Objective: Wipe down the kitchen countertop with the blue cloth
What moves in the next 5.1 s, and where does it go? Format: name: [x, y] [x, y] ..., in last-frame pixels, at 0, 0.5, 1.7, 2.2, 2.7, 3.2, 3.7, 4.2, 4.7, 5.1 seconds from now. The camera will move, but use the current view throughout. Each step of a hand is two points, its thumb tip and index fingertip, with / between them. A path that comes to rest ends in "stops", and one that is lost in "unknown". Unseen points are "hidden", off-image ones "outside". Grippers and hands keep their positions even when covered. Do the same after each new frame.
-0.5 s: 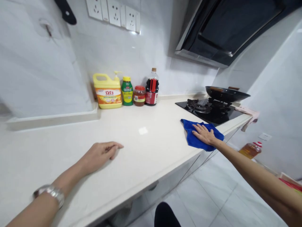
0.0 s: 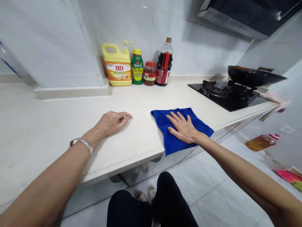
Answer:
blue cloth: [181, 129] [152, 113] [200, 119] [200, 104] [162, 98] [132, 103] [133, 128] [133, 139] [128, 109] [151, 100]
left hand: [126, 118]/[130, 118] [122, 116]/[126, 117] [110, 115]/[115, 117] [111, 113]/[113, 117] [110, 115]/[114, 117] [109, 113]/[114, 113] [100, 110]/[105, 110] [103, 111]/[107, 111] [99, 108]/[102, 107] [100, 111]/[105, 112]
right hand: [167, 128]/[166, 116] [138, 112]/[137, 104] [189, 116]/[188, 108] [189, 97]/[194, 96] [149, 93]/[156, 90] [117, 104]/[119, 96] [116, 131]/[114, 116] [115, 140]/[116, 120] [113, 108]/[115, 100] [139, 97]/[141, 93]

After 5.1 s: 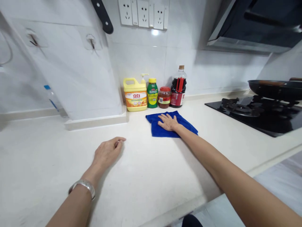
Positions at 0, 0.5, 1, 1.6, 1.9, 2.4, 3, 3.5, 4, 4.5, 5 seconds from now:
blue cloth: [169, 124] [225, 129] [234, 147] [162, 183] [154, 155] [169, 133] [220, 146] [209, 171] [174, 143] [125, 154] [127, 164]
left hand: [120, 142]/[124, 141] [121, 140]/[123, 140] [121, 141]/[125, 139] [124, 140]/[125, 141] [123, 140]/[124, 143] [122, 140]/[124, 140] [121, 143]/[124, 141] [122, 141]/[125, 140] [122, 143]/[125, 136] [116, 138]/[118, 134] [117, 144]/[115, 138]
right hand: [157, 122]/[158, 116] [210, 121]/[211, 117] [219, 141]/[218, 131] [143, 184]/[142, 155] [136, 156]/[135, 140] [157, 131]/[157, 123] [204, 140]/[201, 130] [201, 178]/[190, 154] [158, 137]/[164, 127] [107, 160]/[112, 139] [134, 153]/[129, 144]

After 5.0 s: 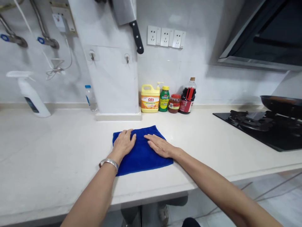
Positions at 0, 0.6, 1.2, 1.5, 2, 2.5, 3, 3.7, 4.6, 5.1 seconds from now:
blue cloth: [141, 150] [144, 151] [126, 159] [126, 140] [66, 142] outside [60, 192] [137, 150] [40, 156] [32, 180]
left hand: [134, 134]/[133, 130] [145, 147]/[144, 138] [140, 163]/[137, 145] [140, 144]/[136, 133] [83, 138]/[82, 131] [29, 176]/[26, 162] [79, 195]/[84, 172] [149, 154]/[149, 141] [65, 146]/[60, 140] [64, 172]/[61, 157]
right hand: [148, 141]/[144, 136] [171, 125]/[168, 125] [168, 133]/[166, 129] [168, 133]/[165, 130] stops

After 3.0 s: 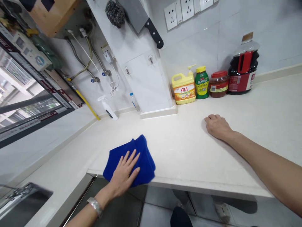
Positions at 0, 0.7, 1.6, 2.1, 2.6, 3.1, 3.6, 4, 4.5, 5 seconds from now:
blue cloth: [130, 164] [174, 140] [118, 142] [118, 155] [129, 155] [127, 136] [130, 127] [127, 127] [115, 136] [112, 153]
left hand: [139, 168]/[140, 154] [187, 144]/[186, 132] [127, 136]/[124, 133] [130, 152]/[127, 143] [141, 155]/[141, 143] [137, 131]/[134, 127] [138, 122]/[137, 118] [135, 120]/[132, 119] [124, 131]/[120, 129] [124, 148]/[120, 142]

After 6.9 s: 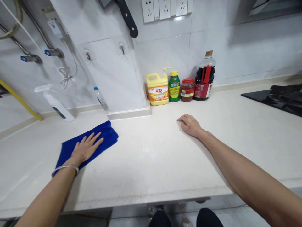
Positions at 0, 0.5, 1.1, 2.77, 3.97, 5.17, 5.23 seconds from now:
blue cloth: [86, 147] [106, 157] [144, 176] [70, 171] [176, 145] [173, 142] [172, 143]
right hand: [183, 123]/[178, 121] [183, 123]/[178, 121] [182, 124]/[178, 122] [185, 121]/[180, 120] [191, 114]/[186, 110] [164, 130]/[162, 122] [170, 126]/[168, 120]

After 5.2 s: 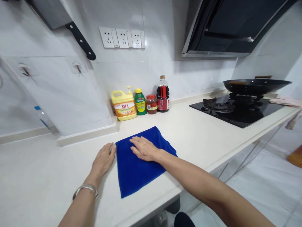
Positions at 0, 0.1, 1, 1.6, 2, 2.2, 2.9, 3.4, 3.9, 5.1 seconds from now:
blue cloth: [142, 159] [141, 160] [141, 160] [155, 168] [203, 141] [209, 132] [166, 123] [135, 143] [174, 167] [160, 125]
left hand: [115, 147]/[114, 144] [115, 147]/[114, 145] [113, 149]/[113, 145] [114, 149]/[112, 144] [116, 146]/[116, 144] [122, 147]/[123, 143] [127, 151]/[125, 145] [113, 142]/[109, 136] [110, 147]/[112, 147] [116, 151]/[117, 148]
right hand: [132, 148]/[130, 140] [137, 143]/[135, 137] [135, 161]/[131, 151] [142, 175]/[136, 156] [191, 138]/[189, 128] [197, 127]/[199, 121] [157, 120]/[162, 116] [122, 146]/[121, 137] [164, 169]/[154, 154] [150, 122]/[156, 117]

